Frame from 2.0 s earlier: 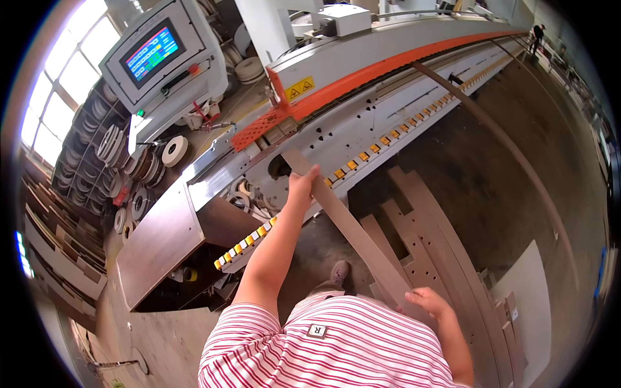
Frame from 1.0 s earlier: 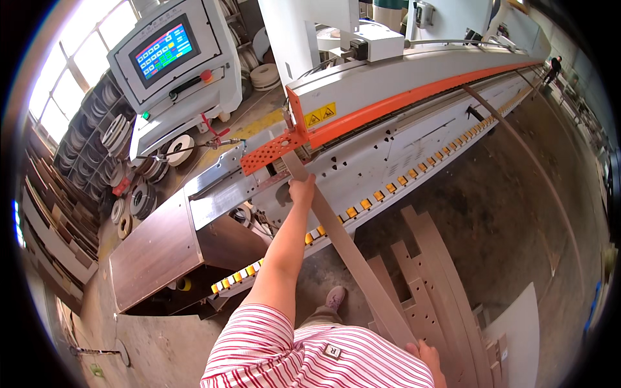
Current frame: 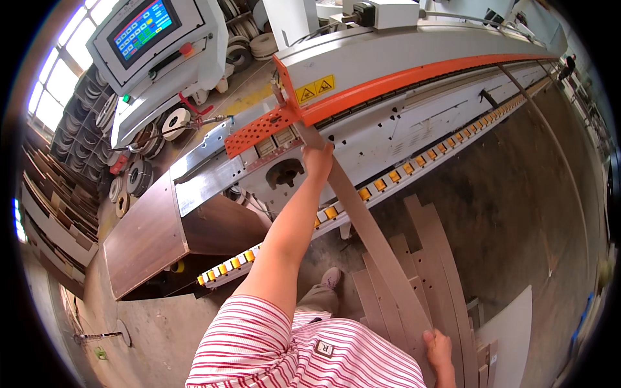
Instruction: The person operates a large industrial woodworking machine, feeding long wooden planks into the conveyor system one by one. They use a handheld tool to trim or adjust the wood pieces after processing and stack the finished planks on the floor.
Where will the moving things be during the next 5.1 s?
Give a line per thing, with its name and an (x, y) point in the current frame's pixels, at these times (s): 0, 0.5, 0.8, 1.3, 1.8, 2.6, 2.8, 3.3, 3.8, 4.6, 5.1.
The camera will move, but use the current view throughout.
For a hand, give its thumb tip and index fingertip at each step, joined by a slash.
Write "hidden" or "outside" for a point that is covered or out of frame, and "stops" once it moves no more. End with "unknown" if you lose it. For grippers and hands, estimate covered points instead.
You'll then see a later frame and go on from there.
long brown wooden plank: (375, 240) (548, 180) stops
long brown plank with drilled holes: (384, 296) (384, 296) (384, 296) (412, 340) (349, 281) (345, 255) (345, 254) (362, 250) (432, 262) (565, 179) (565, 179)
left hand: (330, 143)/(314, 147) (356, 186)/(350, 170) (353, 268)/(355, 262) (358, 222)/(361, 225) (308, 170)/(290, 173) (304, 157)/(290, 162) (303, 158)/(291, 163) (316, 151)/(301, 157) (350, 142)/(337, 136) (362, 290)/(363, 289) (360, 292)/(360, 292)
right hand: (424, 332)/(431, 338) (443, 310)/(456, 307) (406, 295)/(420, 287) (393, 325)/(413, 303) (396, 365)/(406, 370) (397, 341)/(410, 347) (397, 342)/(409, 348) (411, 335)/(422, 340) (452, 305)/(464, 300) (403, 300)/(407, 299) (400, 304)/(406, 299)

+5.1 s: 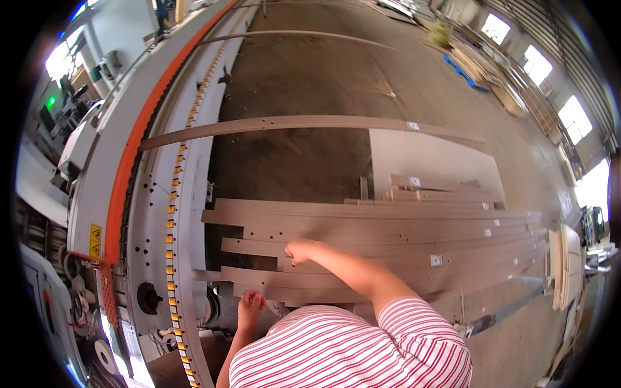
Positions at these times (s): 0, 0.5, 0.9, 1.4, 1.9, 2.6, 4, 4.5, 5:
long brown plank with white label: (390, 264) (390, 264) (376, 256) (252, 282) (229, 285) (211, 286) (163, 125) stops
long brown wooden plank: (330, 281) (330, 281) (330, 281) (330, 281) (330, 281) (330, 281) (301, 273) (238, 290) (224, 291)
left hand: (257, 295)/(259, 294) (258, 283)/(262, 283) (261, 280)/(266, 280) (152, 280)/(156, 282) (146, 276)/(147, 289) (142, 273)/(144, 285) (206, 262)/(210, 263) (146, 267)/(146, 279) (142, 276)/(143, 292)
right hand: (295, 264)/(293, 257) (293, 238)/(293, 238) (310, 268)/(305, 250) (334, 297)/(339, 282) (323, 285)/(339, 276) (312, 280)/(331, 271) (329, 278)/(334, 266) (370, 295)/(383, 287) (324, 287)/(344, 279)

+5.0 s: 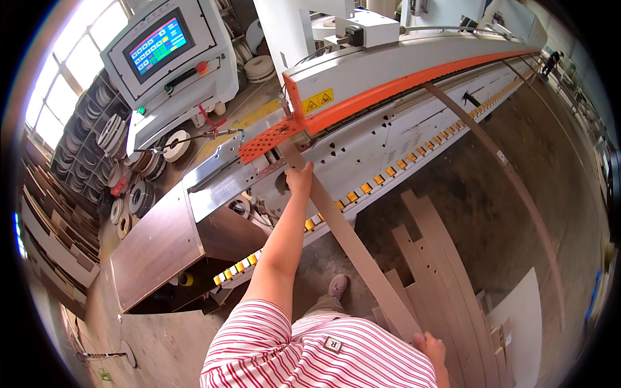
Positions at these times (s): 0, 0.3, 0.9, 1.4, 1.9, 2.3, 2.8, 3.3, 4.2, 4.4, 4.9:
long brown wooden plank: (357, 252) (355, 245) (355, 236) (383, 221) (466, 239) (514, 139) stops
long brown wooden plank: (380, 310) (380, 310) (380, 310) (380, 310) (380, 310) (396, 366) (376, 304) (361, 259) (357, 239) (356, 237) (367, 231)
left hand: (312, 163)/(293, 170) (310, 163)/(298, 171) (311, 161)/(301, 168) (334, 150)/(323, 156) (380, 211)/(374, 197) (360, 258)/(360, 256) (333, 169)/(335, 176) (314, 163)/(299, 170) (312, 159)/(302, 166) (311, 159)/(300, 166) (319, 155)/(308, 162)
right hand: (415, 336)/(424, 344) (412, 325)/(420, 334) (413, 324)/(421, 331) (436, 306)/(441, 316) (469, 277)/(473, 279) (412, 324)/(421, 317) (419, 383)/(423, 383) (425, 355)/(433, 362) (415, 323)/(424, 334) (417, 322)/(426, 334) (426, 314)/(432, 327)

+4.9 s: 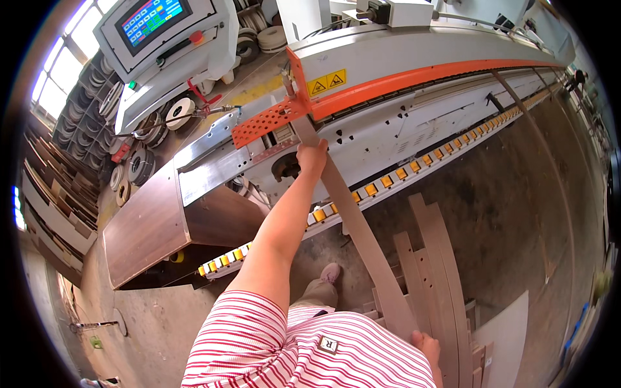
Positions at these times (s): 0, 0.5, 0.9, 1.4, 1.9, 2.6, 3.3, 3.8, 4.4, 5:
long brown wooden plank: (367, 244) (439, 262) (558, 205) stops
long brown wooden plank: (402, 337) (402, 337) (402, 337) (414, 386) (394, 358) (356, 265) (350, 244) (364, 236) (471, 280) (563, 189)
long brown wooden plank: hidden hidden hidden hidden hidden hidden hidden hidden (413, 371) (404, 381)
left hand: (324, 141)/(312, 147) (361, 124)/(352, 131) (373, 269)/(370, 263) (377, 256)/(376, 255) (315, 145)/(322, 148) (320, 156)/(306, 160) (315, 147)/(301, 151) (325, 141)/(313, 147) (373, 146)/(363, 139) (370, 320)/(371, 309)
right hand: (414, 331)/(418, 342) (452, 302)/(451, 309) (429, 332)/(441, 327) (400, 354)/(405, 353) (392, 387)/(394, 387) (394, 351)/(404, 358) (396, 335)/(405, 342) (409, 327)/(418, 336) (461, 305)/(470, 301) (389, 356)/(400, 351)

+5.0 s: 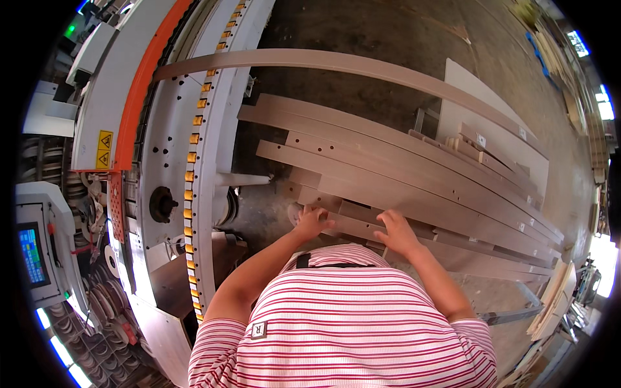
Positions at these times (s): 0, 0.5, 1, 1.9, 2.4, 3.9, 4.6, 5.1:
long brown wooden plank: (408, 242) (337, 223) (253, 244) (200, 244) (187, 234) outside stops
long brown wooden plank: hidden hidden hidden hidden hidden (380, 226) (425, 234) (322, 237)
left hand: (332, 223)/(325, 214) (233, 172)/(233, 168) (171, 171)/(171, 171) (159, 182)/(161, 193) (156, 181)/(159, 191) (263, 175)/(262, 171) (261, 178)/(264, 178) (151, 187)/(160, 190)
right hand: (377, 233)/(381, 219) (406, 239)/(417, 227) (404, 231)/(407, 242) (334, 239)/(359, 221) (327, 229)/(353, 209) (372, 171)/(379, 154) (395, 224)/(405, 209) (413, 243)/(428, 245)

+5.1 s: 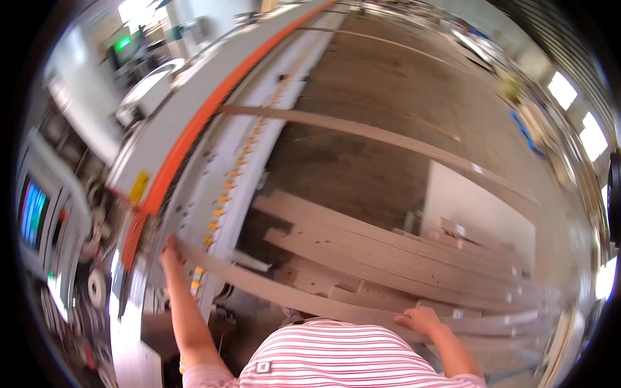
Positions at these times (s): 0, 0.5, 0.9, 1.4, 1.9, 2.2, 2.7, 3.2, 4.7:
long brown wooden plank: (315, 305) (255, 278) (235, 271) (237, 267) (242, 261) (254, 240) (328, 212) stops
long brown wooden plank: hidden hidden hidden hidden hidden hidden (348, 279) (358, 284) (233, 274)
left hand: (168, 235)/(174, 241) (183, 233)/(182, 242) (178, 232)/(173, 243) (175, 229)/(173, 238) (177, 223)/(174, 234) (187, 205)/(181, 216) (255, 226)/(246, 226) (257, 241)/(260, 241) (172, 231)/(171, 241)
right hand: (395, 319)/(410, 323) (371, 301)/(386, 300) (334, 297)/(350, 296) (329, 287)/(346, 288) (331, 280)/(349, 282) (336, 259)/(352, 263) (364, 241)/(371, 229) (390, 290)/(398, 276) (344, 302)/(364, 297)

